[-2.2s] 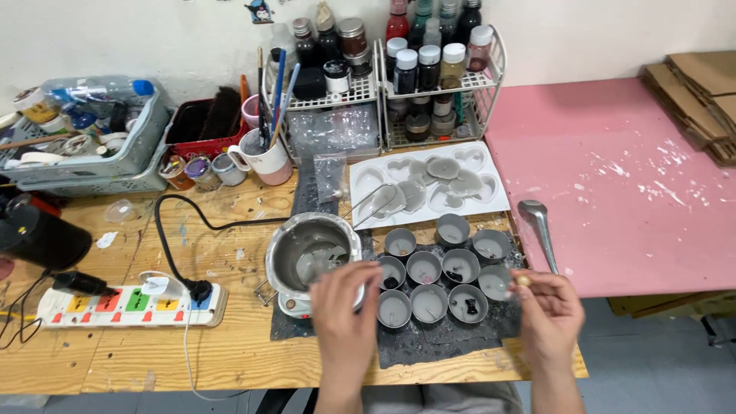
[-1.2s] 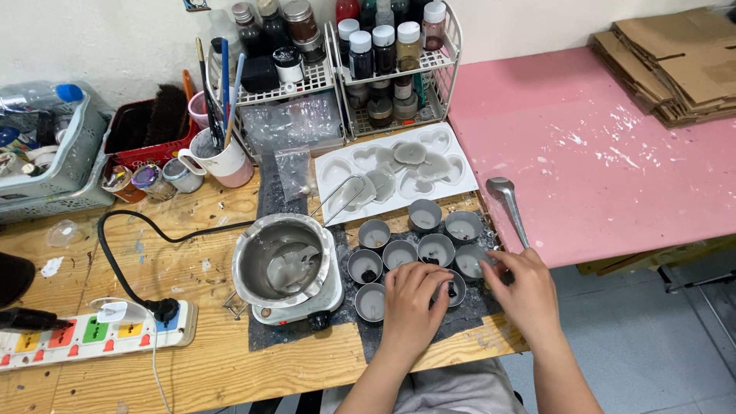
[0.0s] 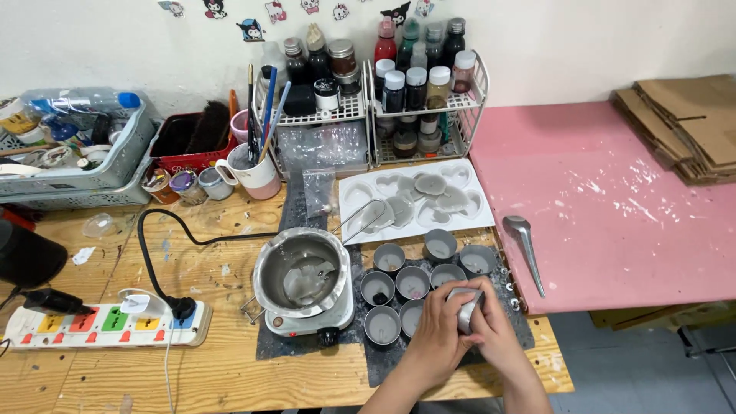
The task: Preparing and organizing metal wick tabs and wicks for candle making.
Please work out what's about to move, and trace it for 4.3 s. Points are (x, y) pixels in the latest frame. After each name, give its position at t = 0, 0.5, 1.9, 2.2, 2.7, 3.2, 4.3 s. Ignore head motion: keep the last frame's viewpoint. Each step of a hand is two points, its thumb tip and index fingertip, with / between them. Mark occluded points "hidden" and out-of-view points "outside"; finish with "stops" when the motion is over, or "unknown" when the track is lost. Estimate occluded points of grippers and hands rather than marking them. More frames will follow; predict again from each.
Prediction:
small round metal candle tin: (466, 308) (469, 310) (499, 297) (485, 291) stops
small round metal candle tin: (477, 260) (477, 260) (477, 260) (477, 260) (477, 260) (466, 278) (463, 288)
left hand: (488, 340)/(468, 295) (487, 341)/(474, 297) (504, 321)/(487, 275) (486, 317)/(477, 284) (484, 319)/(474, 295) (464, 292)/(447, 255) (479, 316)/(459, 274)
right hand: (474, 307)/(465, 288) (474, 312)/(465, 289) (513, 317)/(514, 299) (499, 320)/(501, 299) (493, 279)/(487, 269) (482, 300)/(477, 286) (482, 295)/(484, 289)

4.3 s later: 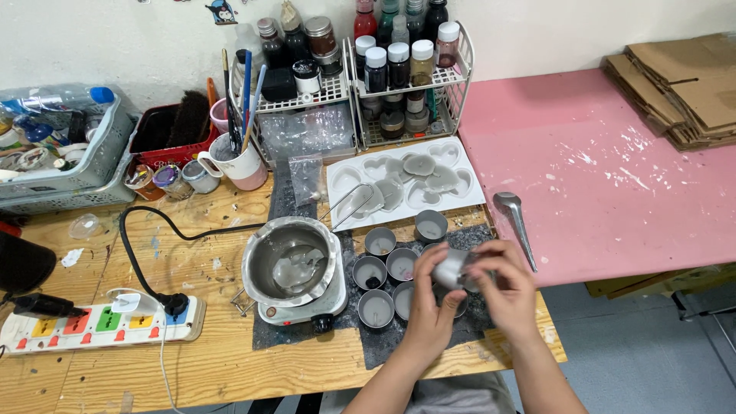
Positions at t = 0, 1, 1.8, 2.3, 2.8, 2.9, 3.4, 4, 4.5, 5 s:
small round metal candle tin: (453, 268) (476, 258) (465, 245) stops
left hand: (469, 296)/(448, 254) (464, 303)/(431, 259) (456, 325)/(441, 299) (457, 306)/(446, 285) (452, 280)/(427, 233) (452, 282)/(430, 237) (462, 280)/(440, 236) (439, 272)/(431, 228) (436, 274)/(438, 232) (437, 274)/(444, 239)
right hand: (473, 273)/(474, 268) (495, 256)/(492, 244) (477, 247)/(480, 242) (458, 268)/(457, 255) (452, 258)/(450, 238) (454, 256)/(452, 232) (448, 246)/(453, 237) (432, 259)/(433, 236) (436, 268)/(436, 237) (442, 272)/(435, 239)

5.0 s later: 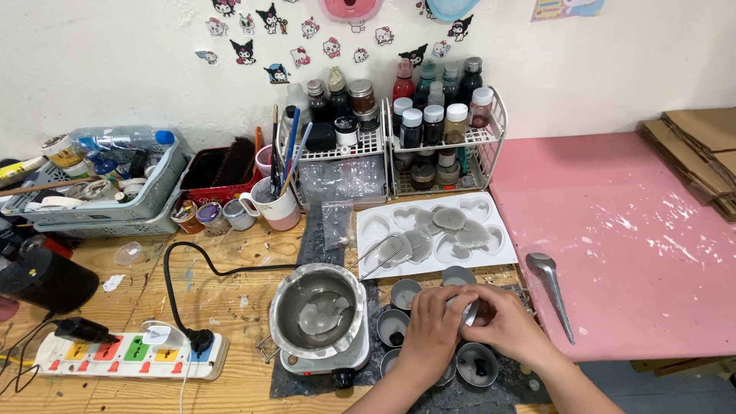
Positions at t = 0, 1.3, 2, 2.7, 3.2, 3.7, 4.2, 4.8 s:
small round metal candle tin: (477, 365) (477, 365) (477, 365) (477, 365) (478, 361) (479, 364) (478, 364) (484, 381)
left hand: (461, 329)/(471, 295) (472, 341)/(458, 292) (474, 342)/(463, 296) (477, 387)/(470, 359) (477, 387)/(471, 354) (476, 384)/(474, 355) (483, 388)/(480, 374) (502, 406)/(501, 387)
right hand: (466, 328)/(460, 291) (484, 321)/(475, 289) (560, 386)/(564, 372) (538, 384)/(537, 366) (487, 391)/(486, 369) (488, 388)/(486, 373) (492, 392)/(492, 370) (528, 392)/(525, 373)

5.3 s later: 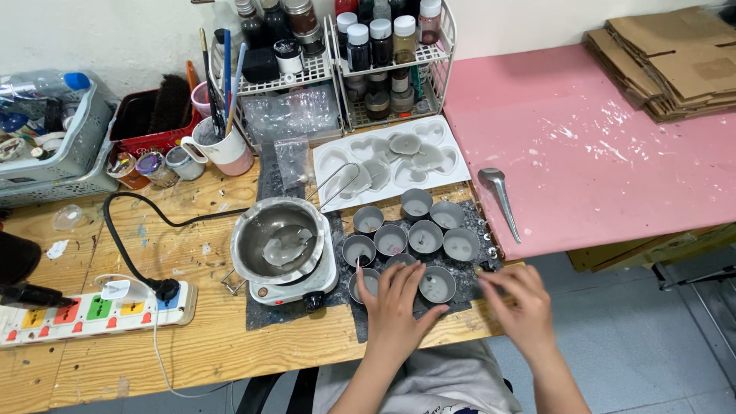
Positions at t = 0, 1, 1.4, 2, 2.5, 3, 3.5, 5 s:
small round metal candle tin: (436, 284) (451, 291) (448, 289) (438, 277) (431, 278) stops
left hand: (445, 308)/(421, 268) (455, 312)/(447, 271) (453, 310)/(448, 268) (444, 300)/(429, 255) (430, 300)/(423, 275) (430, 320)/(424, 317) (423, 308)/(418, 295) (423, 316)/(420, 311)
right hand: (484, 284)/(485, 273) (453, 281)/(448, 264) (456, 282)/(457, 269) (501, 270)/(504, 258) (495, 269)/(497, 255) (415, 272)/(416, 259) (404, 262)/(409, 256) (401, 251)/(400, 241)

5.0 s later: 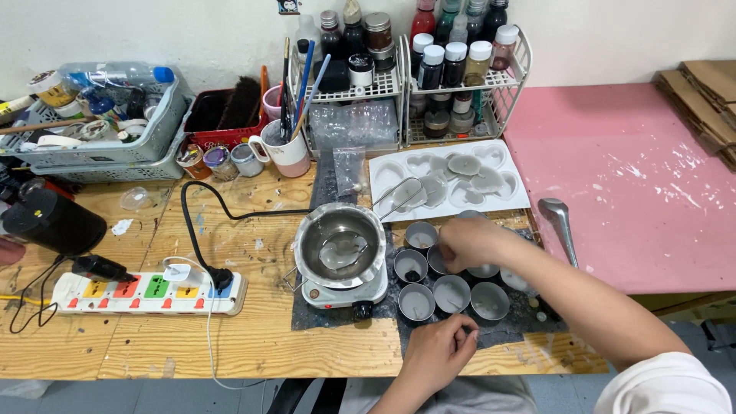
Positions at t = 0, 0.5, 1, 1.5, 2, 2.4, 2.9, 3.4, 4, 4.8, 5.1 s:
small round metal candle tin: (411, 267) (411, 267) (411, 267) (411, 267) (411, 267) (430, 250) (464, 278) (481, 299) (456, 287) (471, 286) (452, 280)
left hand: (475, 337)/(472, 332) (474, 336)/(471, 329) (490, 286)/(478, 256) (486, 299)/(479, 274) (469, 330)/(468, 322) (469, 333)/(469, 325) (441, 279)/(455, 253) (482, 301)/(478, 274) (455, 290)/(454, 265) (485, 316)/(482, 269) (470, 303)/(453, 258)
right hand: (455, 268)/(455, 258) (547, 296)/(545, 282) (480, 219)/(488, 213) (476, 217)/(483, 214) (411, 254)/(410, 246) (439, 244)/(445, 238) (481, 290)/(487, 263) (480, 311)/(481, 286) (540, 289)/(543, 280) (552, 286)/(548, 267) (556, 307)/(551, 284)

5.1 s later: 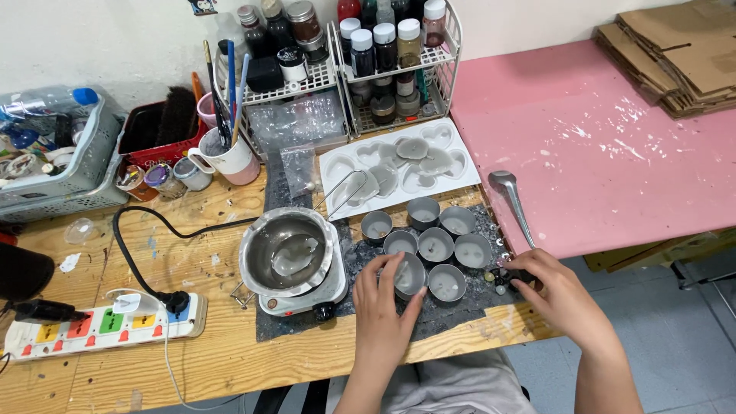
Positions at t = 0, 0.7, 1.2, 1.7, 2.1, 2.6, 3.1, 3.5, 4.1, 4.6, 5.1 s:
small round metal candle tin: (406, 275) (367, 259) stops
small round metal candle tin: (376, 227) (376, 227) (376, 227) (374, 226) (409, 247) (439, 259) (439, 258) (407, 243) (392, 221) stops
left hand: (424, 295)/(401, 255) (396, 278)/(381, 248) (425, 290)/(396, 257) (425, 293)/(394, 261) (411, 270)/(364, 234) (438, 288)/(431, 243) (443, 288)/(436, 241) (424, 263)/(398, 222) (407, 233)/(377, 209) (401, 237)/(396, 223) (443, 254)/(436, 222)
right hand: (514, 284)/(508, 262) (477, 274)/(476, 256) (418, 236)/(419, 226) (382, 215)/(389, 213) (423, 236)/(425, 236) (446, 265)/(451, 257) (451, 267)/(452, 252) (514, 270)/(513, 259) (443, 210)/(449, 201) (434, 198)/(443, 198) (464, 216)/(464, 206)

